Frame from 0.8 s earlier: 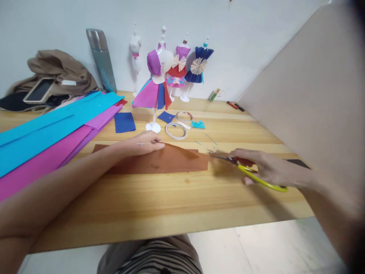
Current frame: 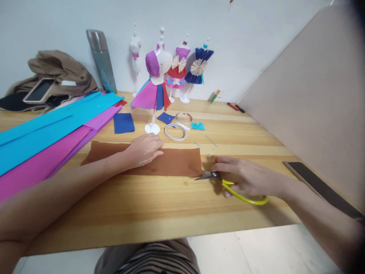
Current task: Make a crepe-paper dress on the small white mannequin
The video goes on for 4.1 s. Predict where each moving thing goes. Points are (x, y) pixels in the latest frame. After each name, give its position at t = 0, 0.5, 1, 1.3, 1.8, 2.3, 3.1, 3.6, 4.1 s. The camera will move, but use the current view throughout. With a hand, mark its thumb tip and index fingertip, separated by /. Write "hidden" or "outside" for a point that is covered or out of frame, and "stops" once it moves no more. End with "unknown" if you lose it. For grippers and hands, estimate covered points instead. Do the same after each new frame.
brown crepe paper strip: (145, 163) (142, 168) (131, 155) (131, 152) (134, 151) (130, 154) (130, 153) (133, 151) (134, 150)
scissors with red and yellow handles: (225, 181) (221, 181) (202, 154) (197, 156) (200, 156) (197, 155) (201, 155) stops
left hand: (162, 151)/(156, 153) (158, 157)/(152, 157) (146, 142)/(146, 144) (145, 142)/(146, 146) (149, 143)/(147, 145) (151, 146)/(148, 143) (167, 139)/(153, 140) (169, 137)/(155, 139) (168, 133)/(159, 139)
right hand: (220, 192)/(213, 180) (217, 191)/(208, 179) (197, 164)/(190, 154) (193, 165)/(182, 151) (196, 163)/(185, 150) (193, 162)/(185, 150) (198, 161)/(187, 149) (197, 162)/(185, 149) (197, 163)/(184, 149)

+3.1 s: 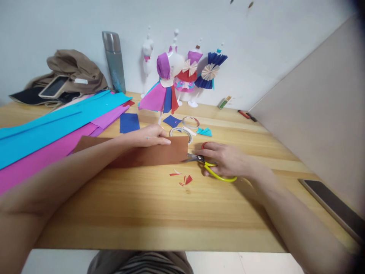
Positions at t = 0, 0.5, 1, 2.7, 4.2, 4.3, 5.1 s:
scissors with red and yellow handles: (206, 162) (207, 162) (206, 163) hidden (204, 175) stops
left hand: (172, 142)/(157, 142) (174, 140)/(159, 142) (174, 137)/(163, 141) (170, 147)/(156, 146) (170, 148)/(168, 150) (170, 148)/(169, 150) (164, 150)/(164, 151)

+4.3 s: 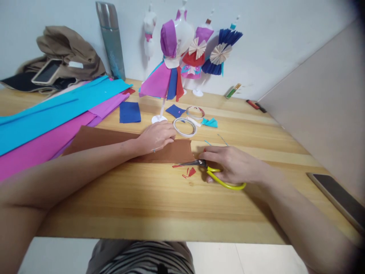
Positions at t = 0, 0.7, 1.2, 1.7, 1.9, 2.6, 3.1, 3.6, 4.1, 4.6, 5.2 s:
scissors with red and yellow handles: (208, 167) (208, 168) (208, 168) (208, 169) (208, 168) (208, 170) (207, 170) (206, 171) (207, 170) (201, 169) (198, 168)
left hand: (173, 139)/(171, 141) (166, 141)/(166, 142) (170, 138)/(164, 139) (168, 146)/(164, 145) (167, 145)/(164, 143) (166, 147)/(165, 144) (167, 142)/(162, 140) stops
right hand: (204, 174)/(194, 162) (205, 175)/(193, 162) (204, 176)/(194, 163) (205, 175)/(194, 164) (205, 175)/(194, 164) (205, 176)/(197, 165) (204, 178)/(194, 166) (202, 180)/(196, 172) (202, 178)/(196, 172) (199, 176)/(194, 171) (195, 174)/(191, 172)

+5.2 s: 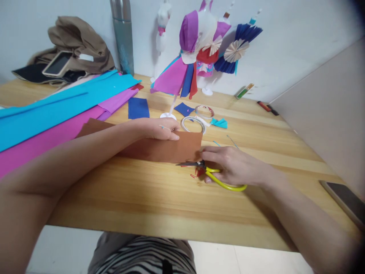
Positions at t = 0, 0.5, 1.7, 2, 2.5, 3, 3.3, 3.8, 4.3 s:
scissors with red and yellow handles: (207, 168) (203, 168) (196, 167) (196, 168) (192, 167) (191, 168) (188, 167) (190, 169) (210, 176)
right hand: (203, 174)/(199, 171) (199, 173)/(198, 170) (192, 172)/(193, 170) (192, 173)/(192, 169) (189, 171)/(189, 168) (188, 172)/(188, 168) (185, 172)/(184, 167) (188, 174)/(186, 168) (211, 179)/(198, 178)

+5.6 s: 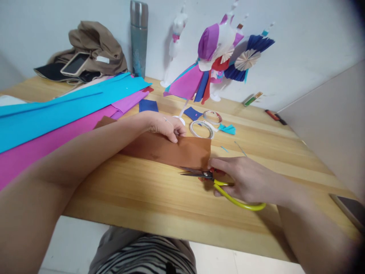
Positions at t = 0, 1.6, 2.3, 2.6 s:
scissors with red and yellow handles: (215, 180) (227, 143) (231, 143) (236, 139)
left hand: (174, 145)/(178, 145) (171, 144)/(176, 145) (174, 144)/(177, 142) (178, 133)/(178, 130)
right hand: (217, 185)/(211, 182) (228, 140)/(214, 143) (229, 144)/(218, 143) (238, 133)/(223, 135)

